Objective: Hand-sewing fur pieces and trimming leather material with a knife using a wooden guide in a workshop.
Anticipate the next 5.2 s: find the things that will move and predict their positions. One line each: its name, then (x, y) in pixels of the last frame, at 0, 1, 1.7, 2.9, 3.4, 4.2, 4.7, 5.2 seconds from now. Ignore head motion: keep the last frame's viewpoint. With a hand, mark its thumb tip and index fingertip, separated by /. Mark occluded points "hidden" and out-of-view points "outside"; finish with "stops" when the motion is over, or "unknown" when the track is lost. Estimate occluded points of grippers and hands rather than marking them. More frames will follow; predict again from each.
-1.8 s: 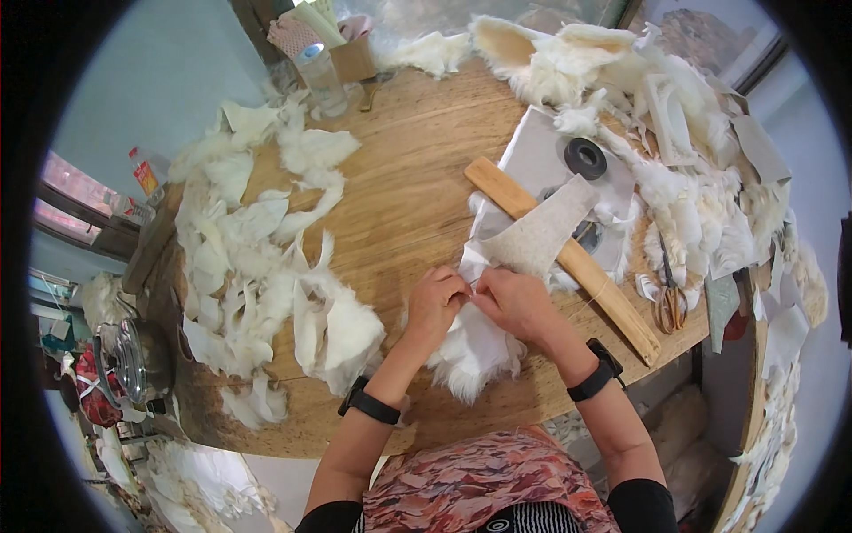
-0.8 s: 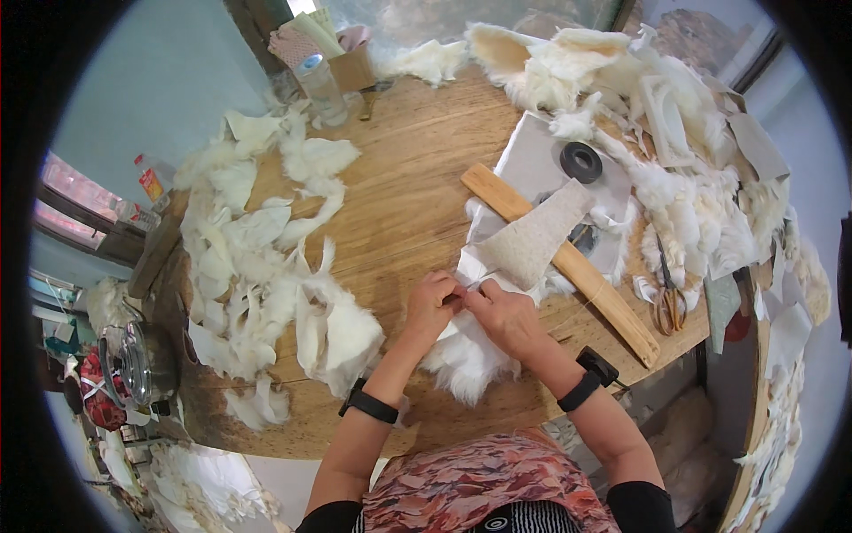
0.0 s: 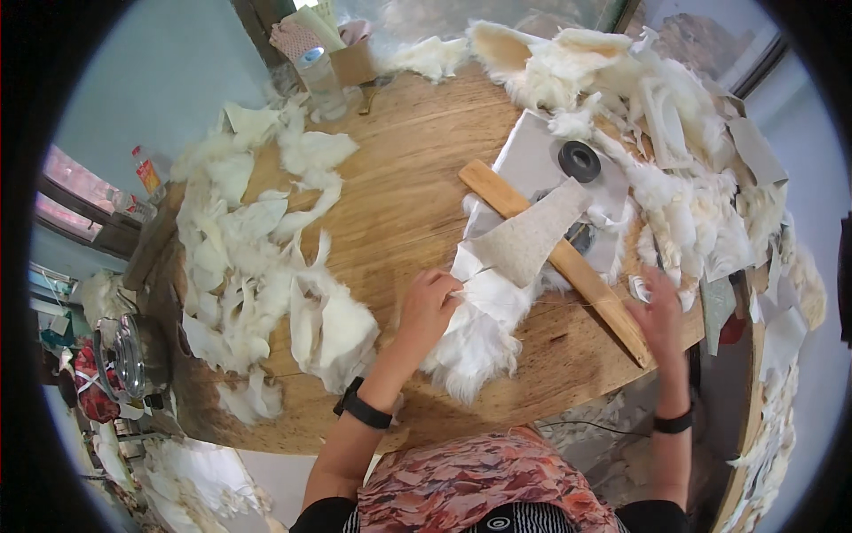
sewing needle with thread: hidden (535, 351) hidden (476, 349) (595, 276) (578, 288) (567, 295) (577, 312)
right hand: (630, 302)/(642, 271) (549, 351)/(550, 343) (481, 348)/(486, 348) (482, 348)/(483, 345) (597, 280)/(593, 286) (491, 350)/(492, 346) (580, 300)/(574, 299) (588, 316)/(580, 322)

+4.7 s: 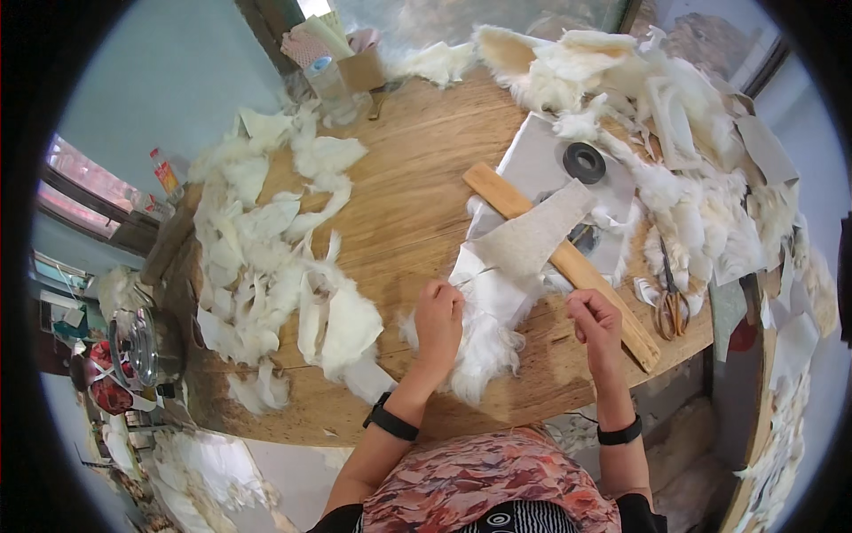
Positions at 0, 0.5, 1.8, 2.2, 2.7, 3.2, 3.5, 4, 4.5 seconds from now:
sewing needle with thread: (566, 296) (572, 312) (612, 365) (596, 339) (563, 338) (492, 319) (543, 355) (486, 313) hidden
left hand: (459, 303)/(457, 300) (461, 306)/(466, 302) (472, 379)/(464, 382) (454, 373)/(446, 373) (457, 343)/(461, 321) (470, 356)/(484, 331) (470, 359)/(487, 333) (469, 359)/(476, 323) (469, 360)/(476, 324)
right hand: (579, 301)/(573, 300) (583, 316)/(575, 322) (615, 365)/(613, 372) (614, 330)/(607, 335) (580, 339)/(578, 331) (512, 334)/(511, 328) (548, 355)/(546, 351) (497, 323)/(503, 321) (531, 311)/(536, 307)

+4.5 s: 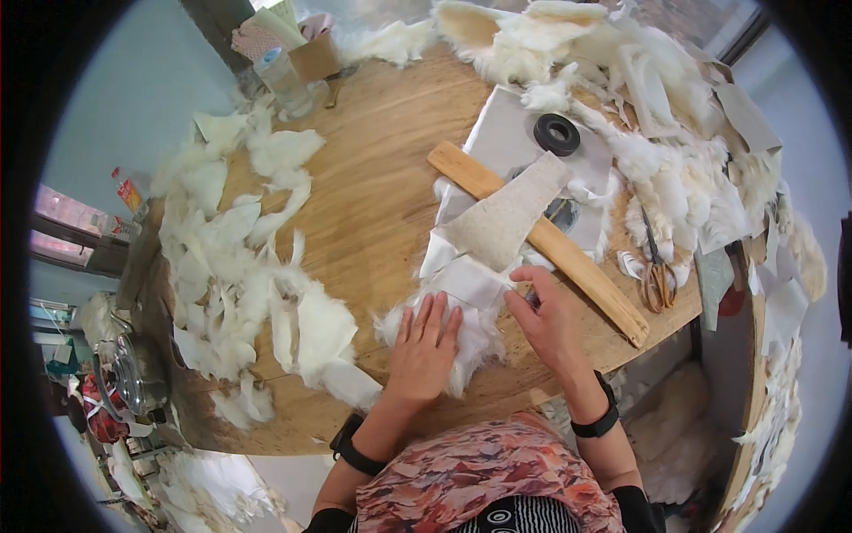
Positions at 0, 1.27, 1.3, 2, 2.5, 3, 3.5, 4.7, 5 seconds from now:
white sewn fur panel: (465, 301) (469, 325) (469, 325) (472, 325) (473, 326) (464, 336) (464, 335) (474, 298) (465, 293)
sewing needle with thread: hidden (471, 302) (471, 302) (477, 294) hidden hidden hidden hidden (519, 307)
left hand: (453, 350)/(456, 312) (463, 303)/(467, 298) (463, 302)/(467, 298) (466, 303)/(467, 297) (464, 304)/(466, 298) (460, 304)/(464, 296) (463, 305)/(464, 295) (466, 326)/(472, 315) (470, 338)/(479, 319)
right hand: (514, 296)/(518, 291) (479, 309)/(485, 297) (479, 308)/(484, 297) (488, 291)/(487, 289) (488, 293)/(490, 288) (476, 311)/(483, 292) (477, 311)/(471, 279) (525, 305)/(525, 278) (536, 318)/(536, 309)

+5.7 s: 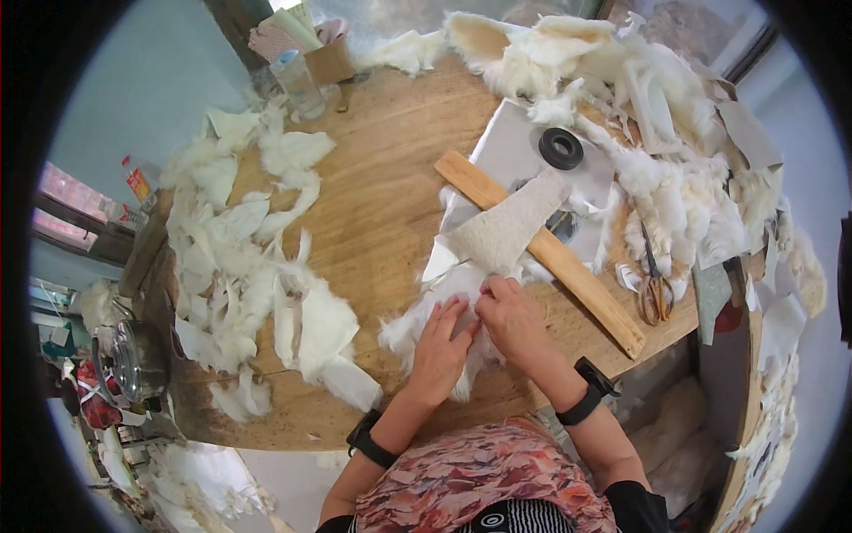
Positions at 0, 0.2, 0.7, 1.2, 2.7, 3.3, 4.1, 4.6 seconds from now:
white sewn fur panel: (459, 293) (459, 293) (459, 293) (459, 293) (459, 293) (478, 308) (437, 312) (475, 312)
sewing needle with thread: (499, 317) (494, 318) (558, 372) (482, 323) (499, 334) (505, 362) (513, 404) (489, 337)
left hand: (466, 340)/(476, 321) (464, 344)/(476, 324) (466, 338)/(474, 322) (482, 315)/(486, 305) (492, 344)/(495, 327) (466, 314)/(470, 309) (492, 347)/(495, 336) (465, 315)/(466, 308)
right hand: (486, 312)/(485, 308) (499, 327)/(499, 320) (568, 366)/(570, 355) (487, 330)/(487, 330) (497, 335)/(495, 337) (481, 354)/(483, 351) (502, 350)/(498, 350) (497, 341)/(497, 343)

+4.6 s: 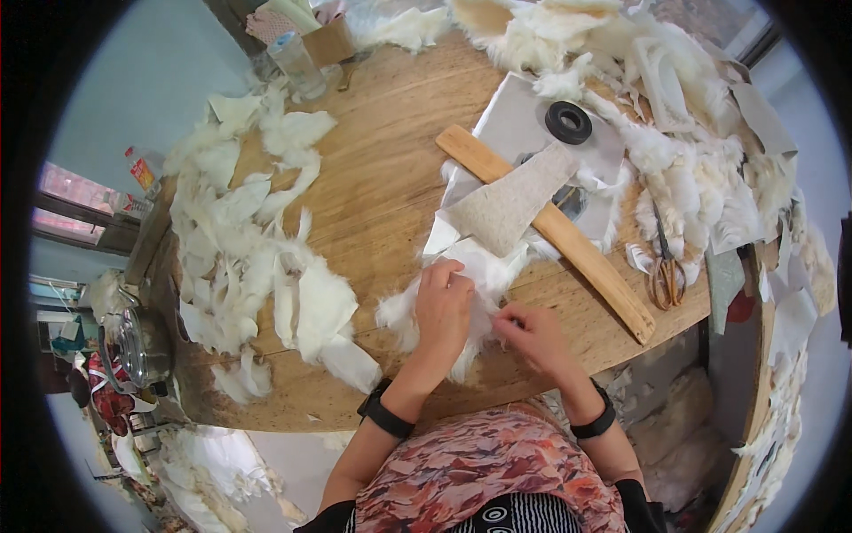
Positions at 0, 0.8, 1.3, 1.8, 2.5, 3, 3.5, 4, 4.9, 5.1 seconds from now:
white sewn fur panel: (477, 290) (458, 309) (434, 296) stops
grey pattern template sheet: (518, 188) (518, 188) (518, 188) (518, 188) (518, 188) (518, 188) (513, 184) (469, 236) (489, 223) (484, 221)
sewing needle with thread: (493, 317) (531, 321) (564, 324) (628, 297) (676, 114) hidden hidden hidden hidden hidden
left hand: (468, 294)/(468, 287) (456, 295)/(462, 294) (456, 289)/(462, 285) (568, 310)/(562, 306) (511, 335)/(510, 333) (467, 343)/(443, 326) (481, 329)/(456, 311) (441, 342)/(421, 308) (441, 331)/(445, 310) (423, 342)/(428, 317)
right hand: (500, 322)/(501, 324) (574, 288)/(559, 296) (583, 330)/(566, 315) (641, 304)/(620, 311) (678, 118)/(678, 115) (651, 115)/(655, 91) (569, 148)/(570, 151) (434, 394)/(434, 381) (435, 397)/(417, 375) (521, 265)/(511, 253)

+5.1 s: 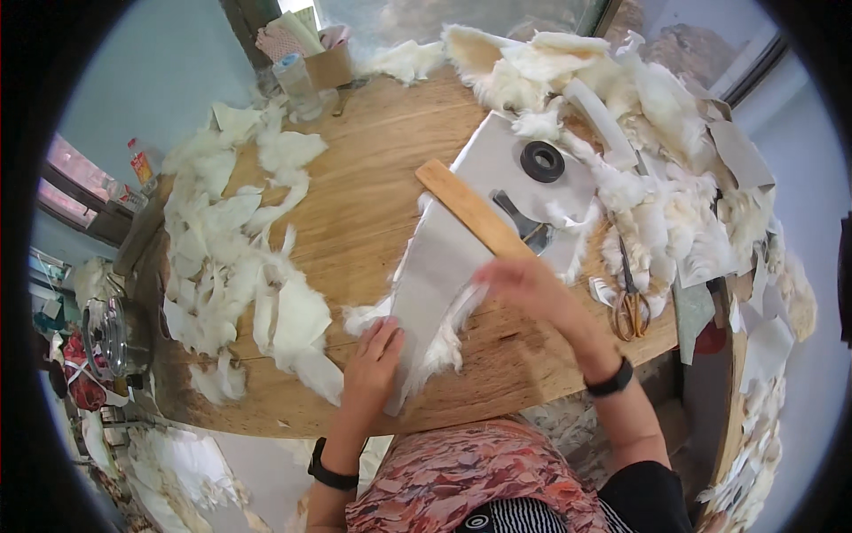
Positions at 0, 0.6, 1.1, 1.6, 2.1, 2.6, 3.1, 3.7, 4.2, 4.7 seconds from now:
white sewn fur panel: (446, 336) (446, 336) (379, 314) (378, 319) (383, 336) (386, 337) (383, 343) (381, 340) (386, 322) (386, 322)
curved-blade metal knife: (524, 224) (546, 204) (483, 324) (439, 313) (423, 316) (419, 319) (419, 304) (416, 341) (411, 349) (566, 286)
small white fur scrap: hidden hidden hidden hidden hidden hidden hidden (384, 331) (339, 280) (316, 243)
left hand: (395, 358)/(401, 335) (391, 355)/(402, 333) (378, 353)/(388, 330) (367, 330)/(370, 326) (397, 312)/(388, 307) (395, 312)/(391, 306) (393, 312)/(391, 311) (384, 319)/(381, 320) (320, 266)/(319, 264) (409, 382)/(414, 364)
right hand: (489, 292)/(482, 281) (543, 190)/(555, 190) (485, 286)/(469, 296) (448, 302)/(437, 289) (413, 315)/(413, 305) (409, 319)/(409, 310) (406, 305)/(408, 299) (399, 342)/(400, 334) (397, 358)/(392, 348) (545, 281)/(564, 301)

